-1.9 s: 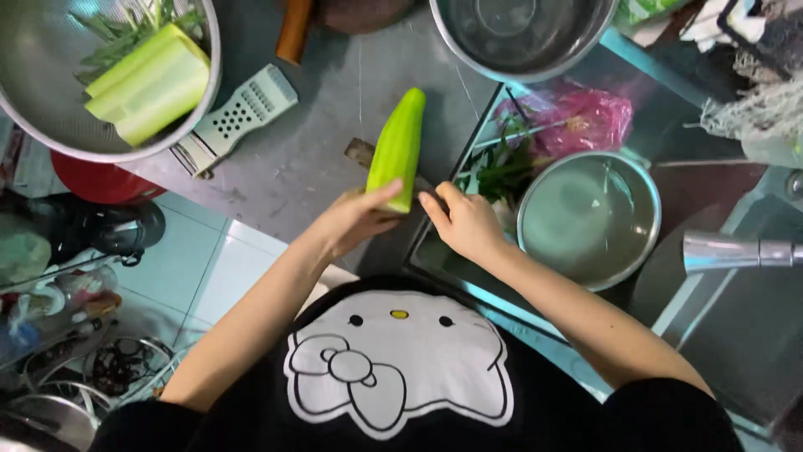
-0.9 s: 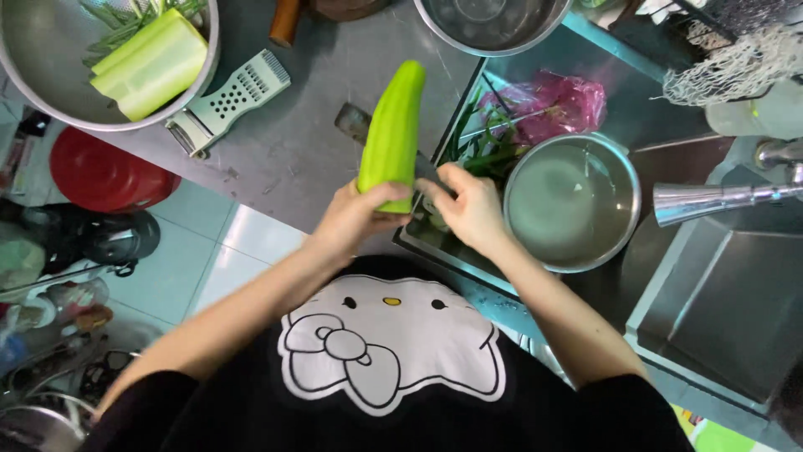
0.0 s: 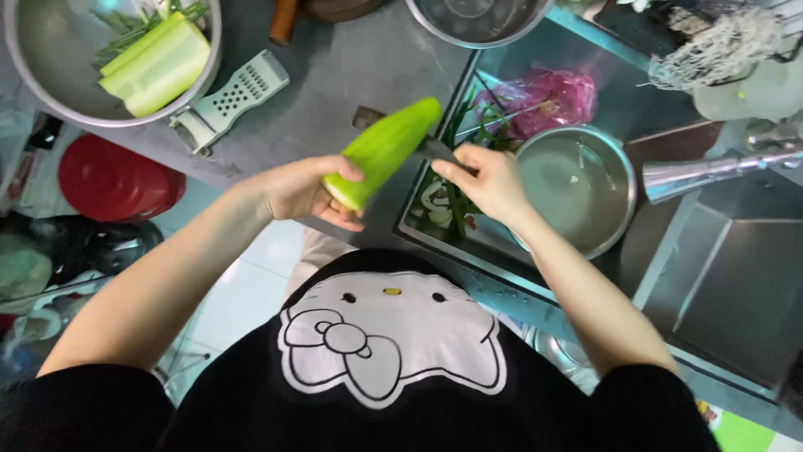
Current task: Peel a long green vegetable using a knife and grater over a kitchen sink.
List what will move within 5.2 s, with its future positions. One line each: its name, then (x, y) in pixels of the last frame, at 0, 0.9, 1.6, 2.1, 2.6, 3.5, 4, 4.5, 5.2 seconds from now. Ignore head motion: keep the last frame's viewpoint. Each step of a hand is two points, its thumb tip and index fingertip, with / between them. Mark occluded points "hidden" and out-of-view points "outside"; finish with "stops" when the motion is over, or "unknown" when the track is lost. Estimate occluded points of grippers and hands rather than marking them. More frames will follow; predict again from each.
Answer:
peeled green gourd half with rounded tip: (381, 153) (403, 127) (376, 135) (332, 123) (356, 123) (371, 76) (379, 80) (374, 73) (320, 47)
peeled green gourd half with blunt tip: hidden hidden hidden (372, 138) hidden hidden hidden hidden (355, 170)
rusty square-tipped knife: (430, 148) (437, 119) (417, 107) (403, 100) (468, 98) (386, 163) (393, 144) (383, 137) (426, 199)
left hand: (361, 175)/(372, 187) (389, 173)/(397, 173) (378, 197)/(351, 173) (331, 152)/(338, 151) (330, 127)/(383, 111) (304, 61)/(384, 63) (312, 71)/(394, 73) (301, 63)/(391, 67) (235, 29)/(323, 22)
right hand: (435, 163)/(463, 171) (439, 144)/(456, 161) (443, 152)/(451, 147) (380, 143)/(394, 124) (458, 150)/(457, 113) (399, 198)/(420, 140) (408, 182)/(422, 136) (402, 178)/(417, 132) (422, 214)/(422, 191)

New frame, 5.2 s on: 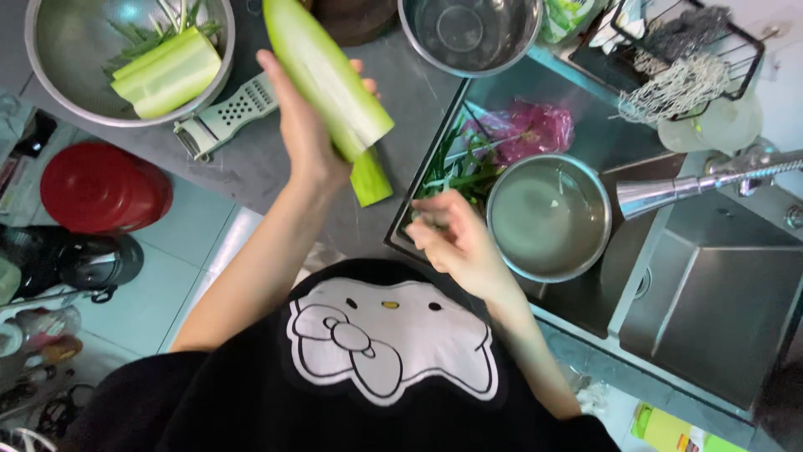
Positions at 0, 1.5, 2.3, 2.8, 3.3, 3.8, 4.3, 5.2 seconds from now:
peeled green gourd half with rounded tip: (329, 75) (338, 86) (343, 112) (381, 149) (392, 152) (423, 185) (438, 197) (177, 54)
rusty square-tipped knife: (420, 216) (405, 141) (449, 119) (381, 138) (393, 134) (429, 114) (442, 133) (461, 159)
white strip of gourd pith: hidden hidden hidden hidden (404, 184) (437, 171) (471, 150) hidden
left hand: (254, 55)/(332, 54) (319, 71)/(370, 70) (307, 75)/(354, 88) (360, 111)/(385, 132) (376, 118)/(403, 135) (404, 146)/(425, 162) (424, 152)/(443, 177) (170, 37)/(176, 30)
right hand: (417, 230)/(416, 209) (404, 177)/(404, 183) (431, 151)/(427, 139) (387, 189)/(399, 151) (394, 188)/(409, 141) (413, 167)/(439, 124) (454, 136)/(463, 133) (447, 175)/(447, 164)

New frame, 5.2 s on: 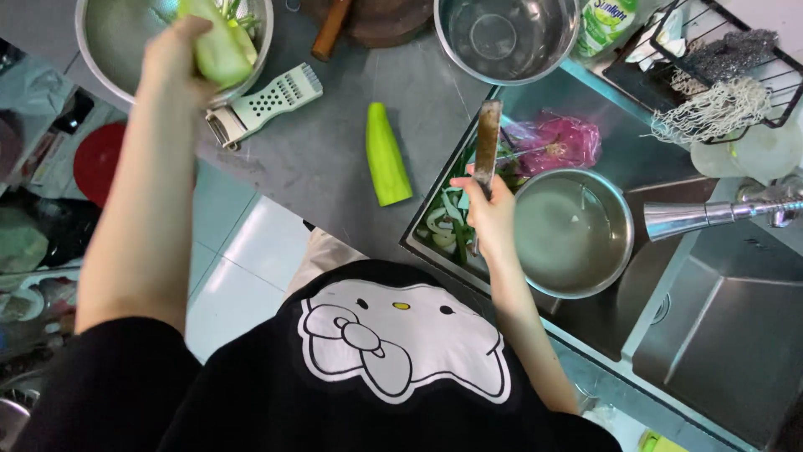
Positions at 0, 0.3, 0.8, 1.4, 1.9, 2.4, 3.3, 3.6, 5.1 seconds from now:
peeled green gourd half with rounded tip: (216, 40) (171, 42) stops
peeled green gourd half with blunt tip: (388, 156) (388, 156) (381, 137) (380, 102) (388, 93) (392, 76) hidden hidden hidden
rusty square-tipped knife: (484, 163) (465, 172) (459, 178) (440, 150) (454, 163) (407, 176) (402, 162) (447, 176) (438, 129)
left hand: (207, 24)/(212, 17) (260, 74)/(240, 47) (394, 154)/(353, 102) (351, 88)/(409, 89) (355, 81)/(424, 96) (345, 71)/(423, 83) (317, 65)/(393, 67) (266, 15)/(361, 29) (290, 31)/(381, 37)
right hand: (469, 178)/(469, 167) (453, 191)/(451, 177) (448, 200)/(445, 184) (455, 193)/(447, 163) (466, 195)/(456, 160) (419, 216)/(449, 160) (421, 197)/(416, 171) (454, 201)/(440, 194) (427, 178)/(421, 176)

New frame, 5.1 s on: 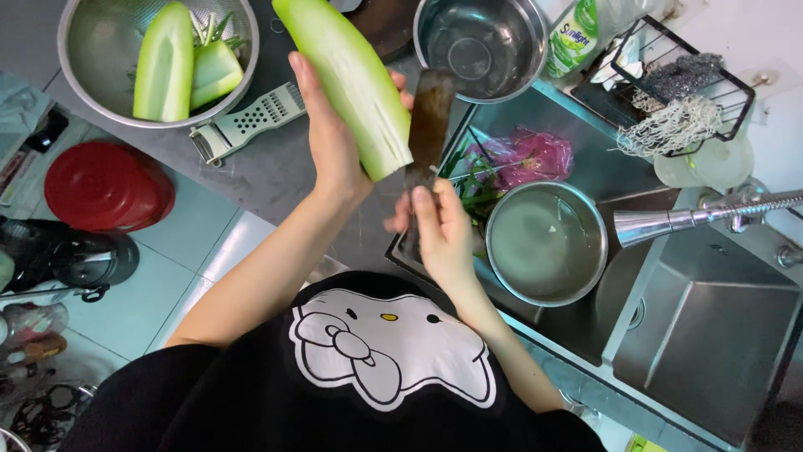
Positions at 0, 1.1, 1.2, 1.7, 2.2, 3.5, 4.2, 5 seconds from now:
peeled green gourd half with blunt tip: (351, 85) (376, 102) (378, 98) (333, 78) (344, 119) (389, 151) (395, 146) (400, 149)
rusty square-tipped knife: (425, 148) (420, 154) (417, 151) (394, 175) (378, 178) (366, 124) stops
left hand: (287, 58)/(372, 64) (331, 87)/(376, 74) (334, 83)/(382, 79) (284, 37)/(352, 55) (302, 84)/(355, 96) (377, 116)/(401, 145) (388, 117)/(404, 139) (393, 120)/(411, 137)
right hand: (416, 195)/(410, 193) (411, 199)/(419, 199) (411, 198)/(418, 198) (407, 216)/(413, 221) (382, 194)/(389, 162) (396, 203)/(399, 155) (399, 204)/(407, 159) (409, 187)/(416, 151)

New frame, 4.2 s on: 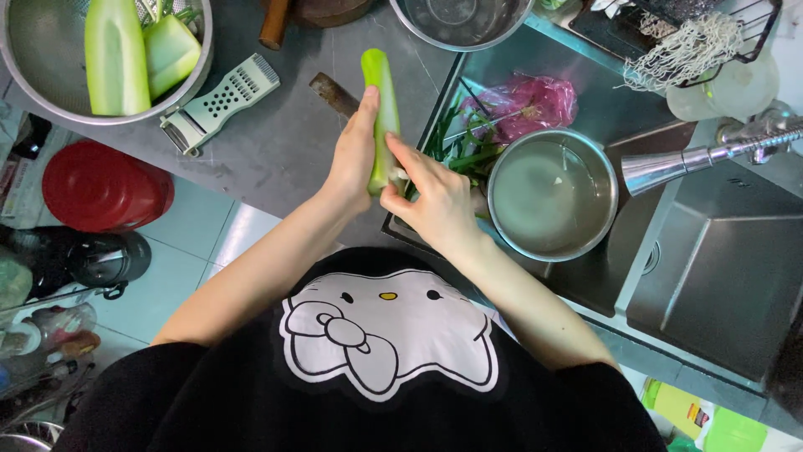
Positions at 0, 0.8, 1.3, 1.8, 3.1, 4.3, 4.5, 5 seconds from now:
peeled green gourd half with blunt tip: (381, 122) (388, 125) (392, 123) (399, 128) (419, 148) (386, 126) stops
white strip of gourd pith: (398, 175) (406, 164) (412, 167) (417, 158) (438, 127) hidden hidden hidden
left hand: (368, 91)/(391, 113) (372, 94)/(397, 110) (373, 97)/(402, 113) (378, 97)/(408, 109) (410, 109)/(435, 134) (364, 99)/(412, 131) (391, 144)/(402, 100) (401, 159)/(413, 103)
right hand: (390, 186)/(391, 137) (398, 167)/(400, 128) (393, 170)/(403, 114) (400, 158)/(409, 111) (421, 132)/(433, 63) (467, 140)/(465, 127) (438, 159)/(431, 143) (398, 174)/(397, 146)

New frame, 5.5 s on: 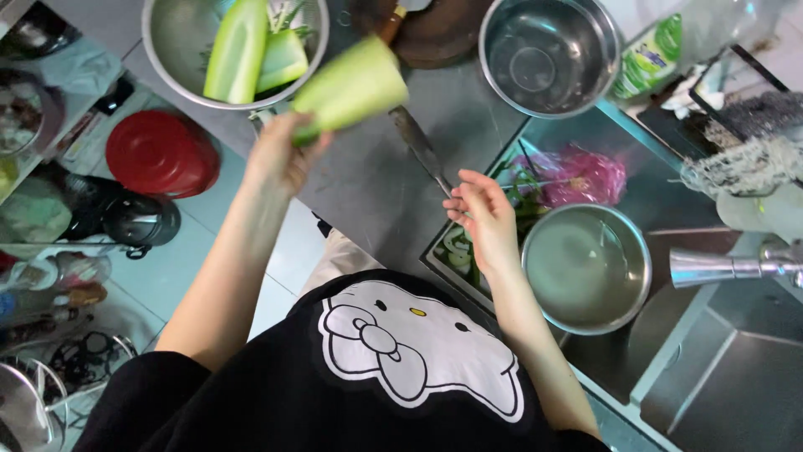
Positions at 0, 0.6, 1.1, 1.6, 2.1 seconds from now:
peeled green gourd half with blunt tip: (349, 88) (242, 59) (252, 71) stops
rusty square-tipped knife: (425, 153) (425, 153) (437, 141) (424, 130) (460, 157)
left hand: (311, 118)/(315, 115) (271, 88)/(257, 63) (386, 216)/(372, 166) (381, 213)/(373, 170) (351, 196)/(348, 175)
right hand: (467, 189)/(460, 178) (464, 214)/(458, 207) (431, 203)/(441, 180) (440, 174)/(446, 159) (464, 210)/(466, 201)

